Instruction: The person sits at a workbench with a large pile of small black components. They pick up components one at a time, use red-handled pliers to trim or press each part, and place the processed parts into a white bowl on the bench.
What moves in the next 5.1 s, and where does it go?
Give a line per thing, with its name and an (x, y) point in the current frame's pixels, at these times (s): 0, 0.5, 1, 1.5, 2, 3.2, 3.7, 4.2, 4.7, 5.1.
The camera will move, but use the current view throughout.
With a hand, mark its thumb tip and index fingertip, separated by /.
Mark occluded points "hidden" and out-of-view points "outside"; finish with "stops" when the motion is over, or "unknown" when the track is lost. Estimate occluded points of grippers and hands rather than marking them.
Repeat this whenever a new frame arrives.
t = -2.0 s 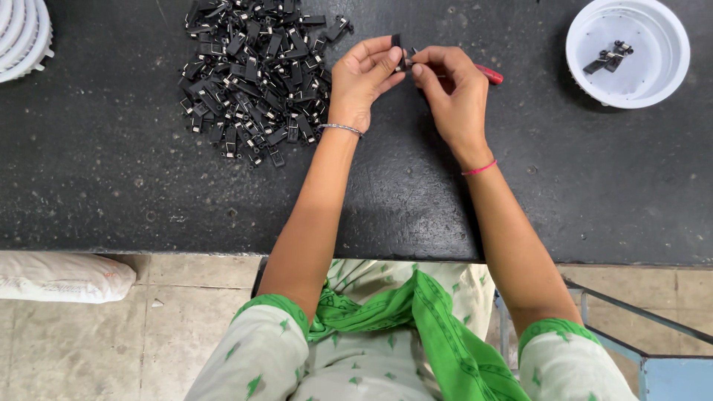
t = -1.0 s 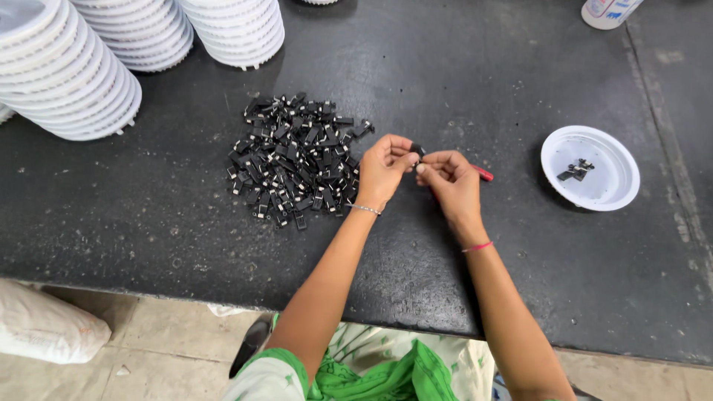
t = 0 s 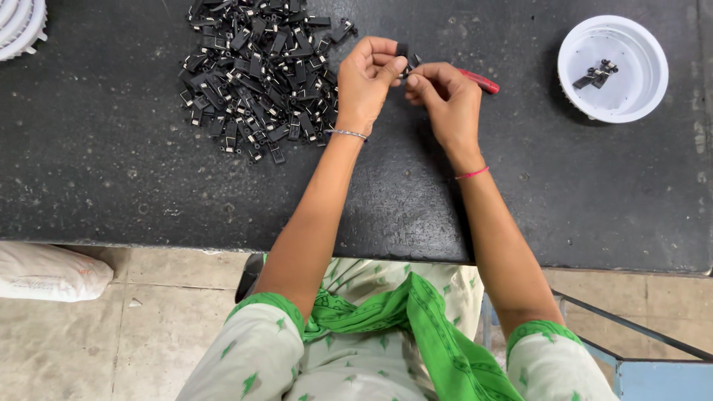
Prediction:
red-handled pliers: (443, 79) (443, 79) (443, 79) (443, 79) (443, 79) (443, 79) (436, 80) (463, 63) (446, 73) (459, 70)
small black component: (402, 57) (407, 58) (403, 57) (403, 57) (411, 61) (619, 98) stops
small black component: hidden hidden hidden hidden hidden hidden hidden (381, 64) (393, 46) (416, 60)
left hand: (403, 60)/(398, 49) (406, 61)/(400, 49) (403, 57)/(398, 50) (405, 59)/(400, 51) (411, 65)/(406, 53) (349, 53)/(343, 42) (370, 55)/(369, 47) (363, 65)/(385, 43) (393, 57)/(391, 37) (416, 74)/(418, 56)

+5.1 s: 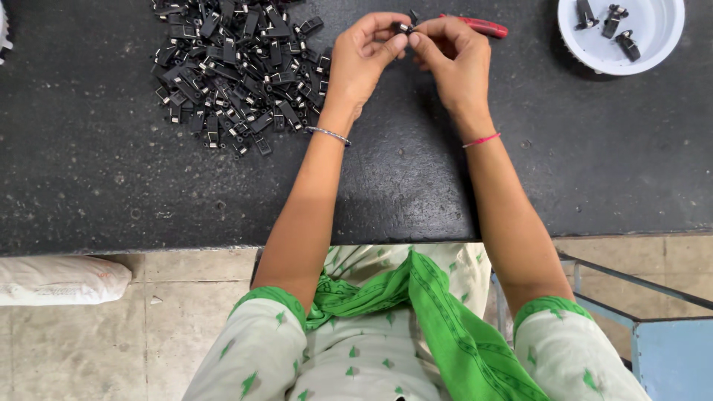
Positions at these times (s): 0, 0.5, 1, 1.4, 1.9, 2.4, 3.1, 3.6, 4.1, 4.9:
red-handled pliers: (448, 33) (448, 33) (448, 33) (438, 34) (433, 34) (409, 45) (409, 47) (406, 50) (420, 40) (437, 46)
small black component: (402, 28) (373, 17) (378, 42) (360, 41) (342, 36) (342, 33) (343, 34) (343, 39) (343, 40) (376, 41)
left hand: (404, 43)/(404, 22) (374, 22)/(375, 13) (409, 31)/(417, 24) (388, 22)/(394, 19) (370, 17)/(375, 10) (372, 18)/(378, 10) (374, 19)/(380, 12) (372, 20)/(379, 21) (373, 24)/(378, 23) (376, 48)/(377, 13)
right hand: (413, 36)/(417, 33) (423, 35)/(428, 35) (421, 36)/(413, 37) (424, 53)/(459, 6) (415, 36)/(436, 4) (397, 57)/(410, 16) (396, 58)/(409, 20) (392, 57)/(406, 26) (401, 48)/(429, 10) (426, 27)/(432, 22)

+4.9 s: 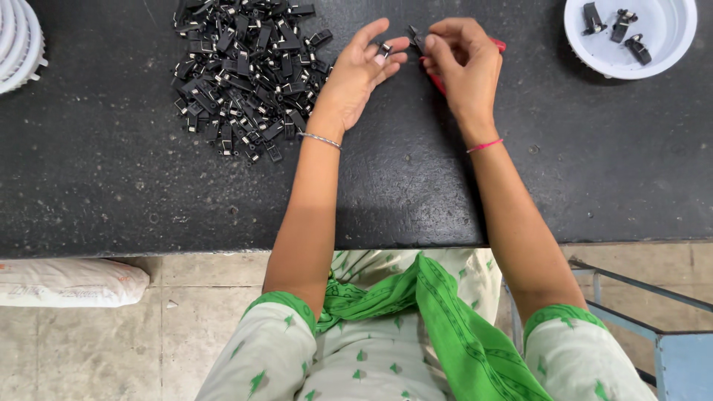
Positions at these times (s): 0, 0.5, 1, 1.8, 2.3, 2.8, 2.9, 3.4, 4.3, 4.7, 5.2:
small black component: (383, 51) (397, 36) (400, 51) (402, 54) (415, 41) (505, 34) (524, 32) (626, 24) stops
small black component: hidden hidden hidden hidden hidden hidden (315, 44) (365, 13) (385, 16) (375, 43) (377, 43)
left hand: (385, 57)/(385, 24) (393, 45)/(392, 28) (393, 43)/(399, 34) (405, 50)/(407, 38) (395, 39)/(380, 19) (319, 53)/(309, 37) (324, 48)/(311, 33) (364, 19)/(362, 4) (381, 22)/(376, 12) (407, 34)/(409, 19) (399, 29)/(403, 26)
right hand: (433, 36)/(439, 31) (423, 43)/(421, 34) (419, 44)/(422, 35) (421, 54)/(438, 47) (437, 37)/(439, 34) (518, 10)/(538, 22) (481, 27)/(510, 17) (423, 67)/(446, 21) (442, 33)/(444, 30) (438, 37)/(430, 36) (427, 57)/(453, 25)

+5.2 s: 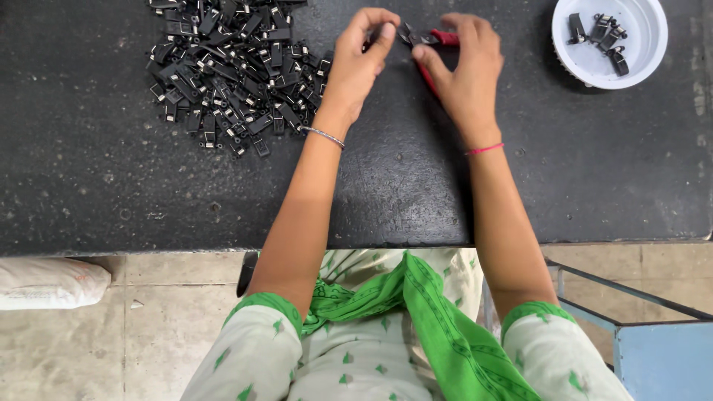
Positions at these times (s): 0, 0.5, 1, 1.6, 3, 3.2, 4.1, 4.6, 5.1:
red-handled pliers: (429, 49) (447, 33) (404, 52) (404, 56) (426, 53) (438, 52) stops
small black component: (369, 40) (348, 41) (338, 33) (336, 34) (337, 37) (352, 45) (370, 34) (376, 35) (381, 36)
left hand: (392, 28)/(395, 25) (373, 30)/(376, 23) (368, 23)/(373, 18) (367, 27)/(373, 22) (366, 31)/(372, 26) (380, 40)/(380, 35) (367, 29)/(377, 24) (373, 31)/(378, 24) (376, 35)/(379, 26)
right hand: (417, 58)/(443, 28) (434, 30)/(450, 13) (384, 63)/(405, 17) (385, 68)/(403, 24) (400, 57)/(427, 16) (396, 49)/(403, 29) (407, 47)/(404, 36) (404, 47)/(399, 38) (399, 50)/(398, 43)

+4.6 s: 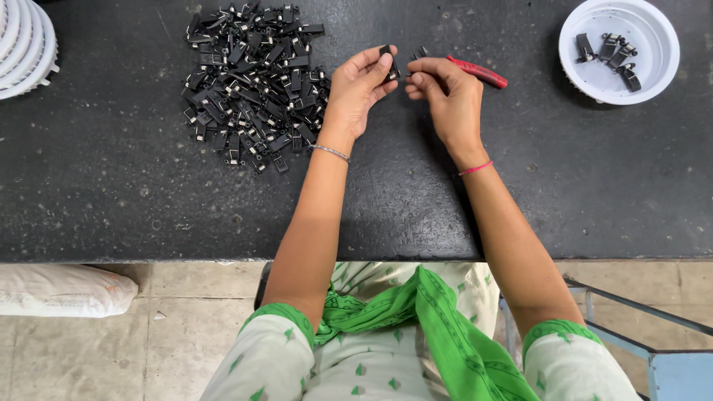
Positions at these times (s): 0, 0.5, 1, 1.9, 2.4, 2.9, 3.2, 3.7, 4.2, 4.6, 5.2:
small black component: (389, 62) (393, 64) (395, 67) (431, 53) (525, 67) (602, 78) stops
small black component: hidden hidden hidden hidden hidden (324, 60) (389, 73) (406, 81) (412, 75) (419, 88) (425, 126)
left hand: (388, 58)/(393, 51) (391, 61)/(394, 52) (396, 63)/(397, 55) (394, 54)/(393, 35) unknown
right hand: (417, 72)/(412, 64) (412, 75)/(411, 68) (406, 81)/(406, 76) (430, 64)/(438, 64) (576, 26)/(580, 21) (436, 104)/(465, 53) (418, 83)/(431, 44) (416, 72)/(421, 68) (425, 71)/(424, 66) (423, 78)/(414, 72) unknown

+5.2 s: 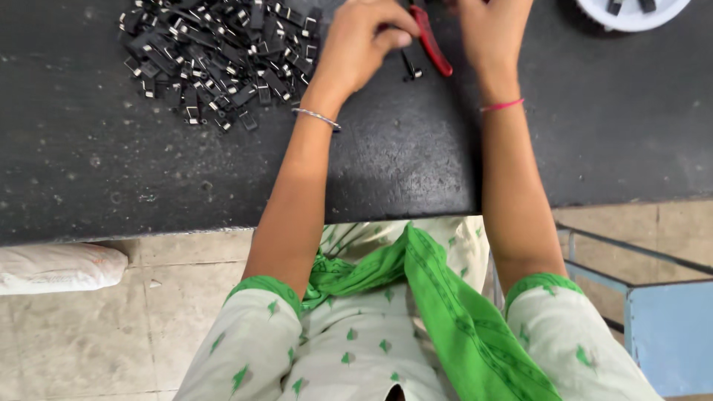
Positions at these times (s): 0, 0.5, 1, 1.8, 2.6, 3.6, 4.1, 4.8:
red-handled pliers: (432, 25) (432, 25) (432, 25) (432, 25) outside (390, 5) (391, 7) (395, 13)
small black component: (410, 67) (393, 3) outside (357, 5) outside outside outside outside
left hand: (405, 44)/(409, 30) (397, 22)/(401, 5) outside outside outside outside outside outside

